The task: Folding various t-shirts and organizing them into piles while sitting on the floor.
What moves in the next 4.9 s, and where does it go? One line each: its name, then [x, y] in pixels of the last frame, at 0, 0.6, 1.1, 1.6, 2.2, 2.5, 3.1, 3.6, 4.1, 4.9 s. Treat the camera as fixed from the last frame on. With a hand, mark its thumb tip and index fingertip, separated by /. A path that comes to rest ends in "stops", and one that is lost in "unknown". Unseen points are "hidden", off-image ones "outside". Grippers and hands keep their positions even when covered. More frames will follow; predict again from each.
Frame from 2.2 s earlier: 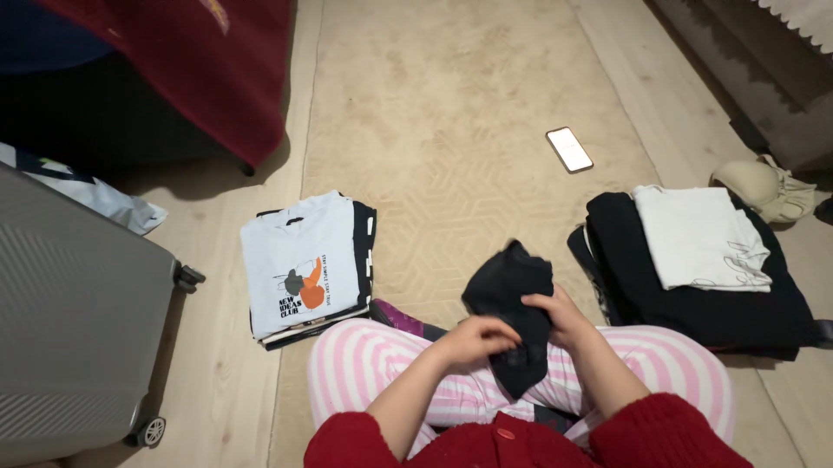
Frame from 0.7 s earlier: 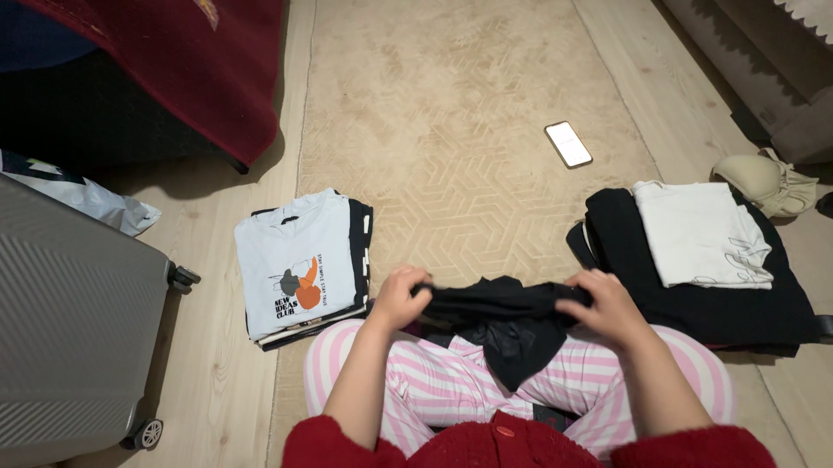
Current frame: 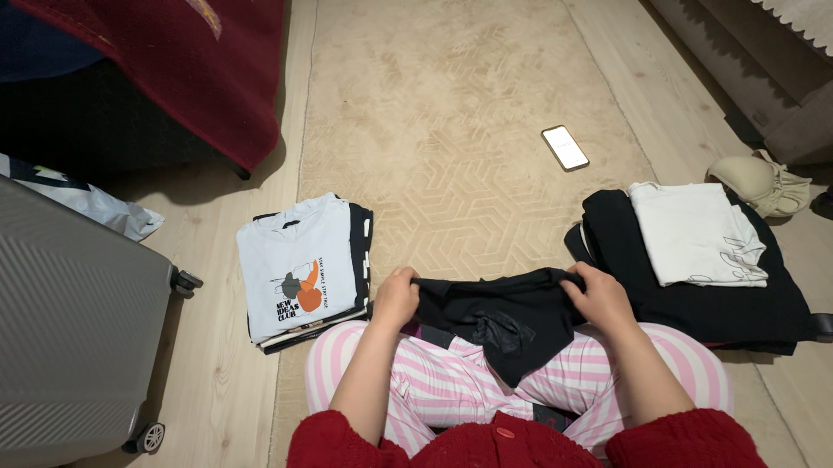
black t-shirt with grey skull print: [501, 319] [496, 237] [497, 139] [488, 218] [471, 236] [474, 263] [491, 163] [476, 177] [477, 98] [476, 266]
left hand: [415, 285]/[417, 279] [361, 186]/[367, 176] [291, 32]/[298, 13] [355, 159]/[359, 148] [371, 307]/[373, 303] [370, 281]/[374, 281] [273, 87]/[290, 68] [281, 52]/[295, 33] outside [418, 245]/[422, 240]
right hand: [564, 283]/[569, 275] [643, 190]/[634, 175] outside [656, 149]/[649, 134] [600, 295]/[594, 293] [599, 273]/[593, 261] [804, 52]/[761, 29] [781, 23]/[758, 17] outside [557, 245]/[545, 246]

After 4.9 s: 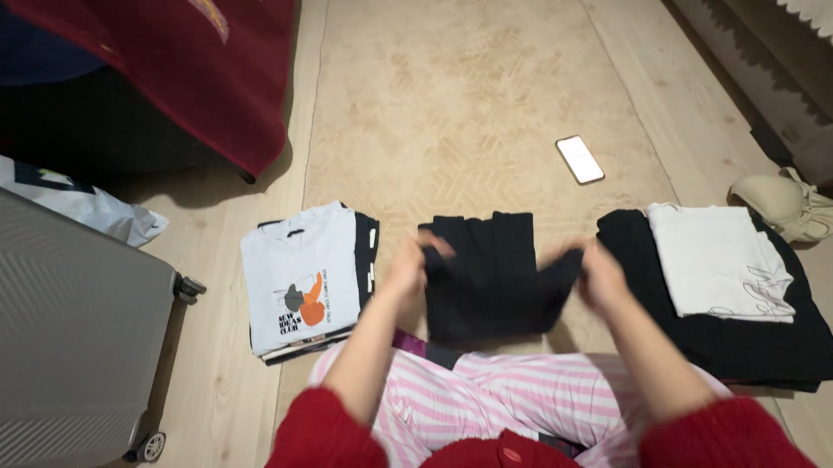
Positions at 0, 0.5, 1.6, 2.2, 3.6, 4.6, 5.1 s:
black t-shirt with grey skull print: [488, 279] [478, 270] [484, 291] [480, 291] [485, 290] [753, 286] [720, 308]
left hand: [430, 256]/[434, 251] [447, 302]/[421, 295] [431, 268]/[414, 267] [416, 275]/[400, 276] [459, 310]/[430, 303] [644, 318]/[630, 294] [426, 325]/[427, 314]
right hand: [571, 262]/[559, 262] [519, 300]/[549, 283] [518, 335]/[550, 319] [514, 336]/[550, 317] [523, 328]/[527, 321] outside [532, 332]/[535, 307]

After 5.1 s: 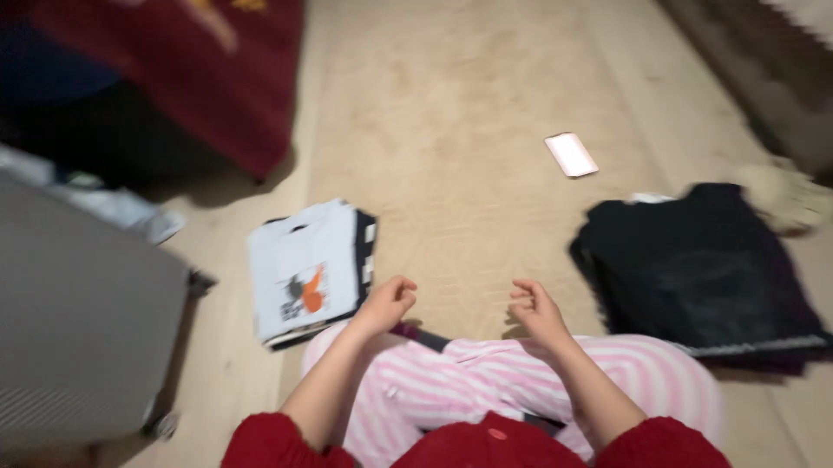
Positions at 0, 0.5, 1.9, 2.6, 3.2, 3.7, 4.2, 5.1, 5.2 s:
light blue t-shirt with orange graphic: [305, 270] [296, 269] [433, 279] [508, 324] [500, 324] [501, 334] [502, 332] [495, 304] [496, 275]
left hand: [415, 299]/[416, 290] [348, 304]/[339, 293] [473, 305]/[464, 293] [461, 316]/[463, 299] [434, 297]/[427, 289] [419, 302]/[407, 295] [419, 305]/[420, 298] [386, 246]/[376, 244] [366, 206]/[360, 204]
right hand: [517, 304]/[520, 281] [506, 308]/[506, 291] [516, 283]/[499, 292] [537, 317]/[529, 274] [547, 299]/[554, 292] [582, 316]/[575, 298] [596, 288]/[595, 277] [609, 249]/[603, 250] [626, 209]/[620, 206]

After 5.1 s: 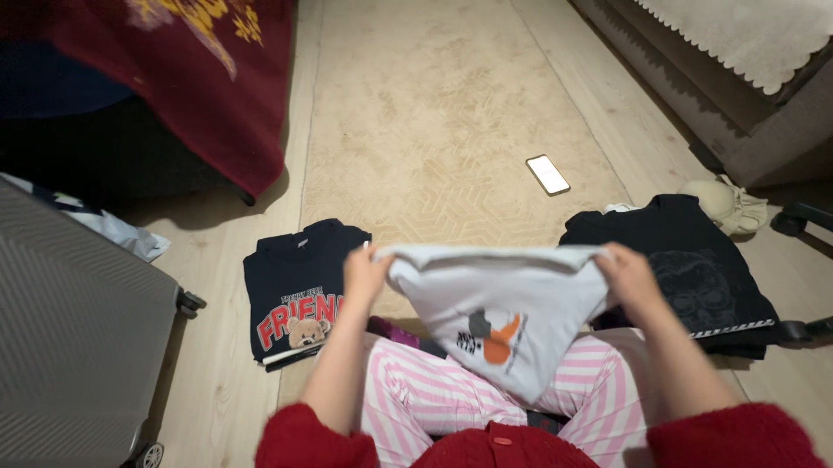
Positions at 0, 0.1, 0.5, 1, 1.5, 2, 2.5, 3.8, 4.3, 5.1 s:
light blue t-shirt with orange graphic: [497, 309] [499, 279] [514, 165] [497, 202] [485, 195] [467, 258] [474, 252] [476, 171] [476, 287] [471, 307]
left hand: [393, 256]/[382, 255] [378, 217]/[371, 215] [322, 52]/[311, 53] [337, 112]/[341, 113] [337, 101]/[344, 104] [373, 318]/[380, 318] [355, 248]/[354, 247] [313, 9]/[333, 2] [432, 266]/[451, 289] [418, 317]/[396, 311]
right hand: [596, 256]/[591, 258] [610, 218]/[605, 217] [738, 39]/[741, 42] [675, 123]/[672, 107] [665, 83]/[646, 71] [577, 316]/[573, 316] [611, 241]/[598, 227] outside [541, 285]/[535, 303] [526, 308]/[538, 296]

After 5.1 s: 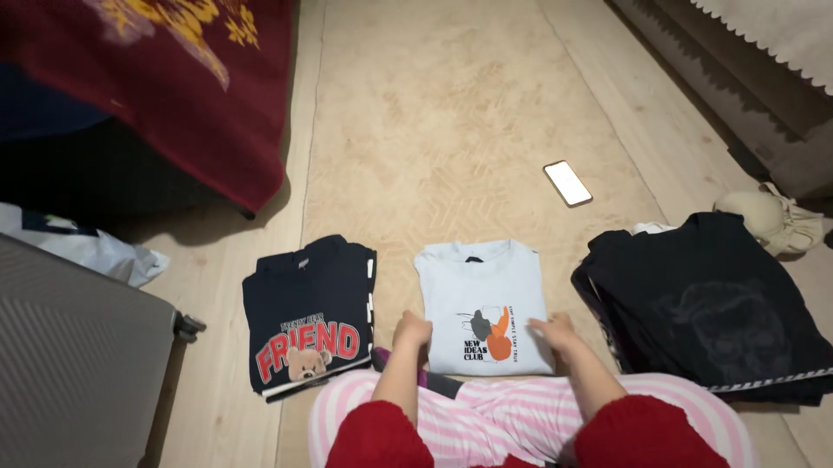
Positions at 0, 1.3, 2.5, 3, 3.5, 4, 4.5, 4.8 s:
light blue t-shirt with orange graphic: [483, 308] [613, 217] [705, 303] stops
navy FRIEND teddy bear shirt: [307, 316] [307, 316] [307, 316] [265, 326] [281, 323] [481, 343] [508, 348] [525, 344]
left hand: [427, 320]/[405, 312] [552, 244]/[563, 227] [345, 341]/[336, 338] [358, 343]/[342, 340] [351, 300]/[349, 309] [521, 412]/[523, 414] [479, 359]/[484, 322] [455, 336]/[448, 319]
right hand: [541, 311]/[553, 298] [698, 194]/[693, 176] [522, 361]/[519, 329] [520, 352]/[519, 330] [516, 348]/[514, 327] [513, 326]/[518, 309] [548, 359]/[519, 330] [598, 361]/[575, 321]

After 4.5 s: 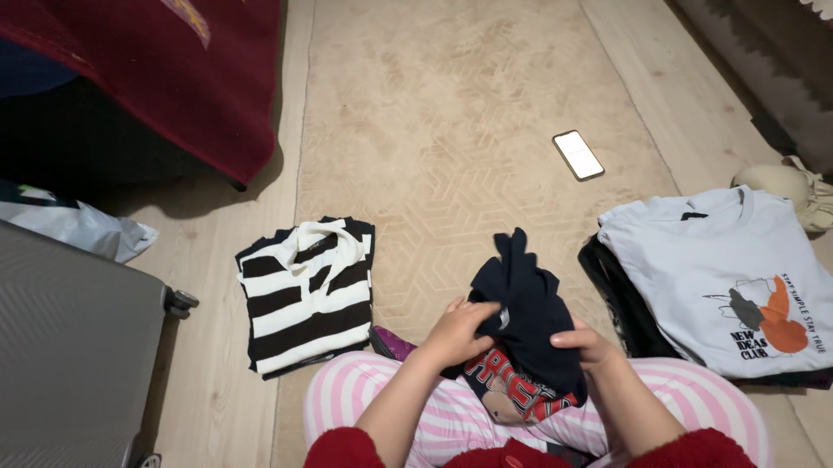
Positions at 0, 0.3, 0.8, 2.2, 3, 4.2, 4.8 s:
navy FRIEND teddy bear shirt: [523, 331] [547, 332] [527, 321] [496, 316] [500, 321] [533, 191] [493, 283]
left hand: [487, 339]/[493, 302] [462, 317]/[455, 299] [464, 298]/[454, 288] [486, 346]/[498, 332] [428, 281]/[418, 278] outside [338, 180]/[332, 175]
right hand: [560, 340]/[529, 309] [613, 343]/[589, 301] [594, 304]/[594, 257] [554, 350]/[561, 344] [573, 314]/[578, 301] unknown

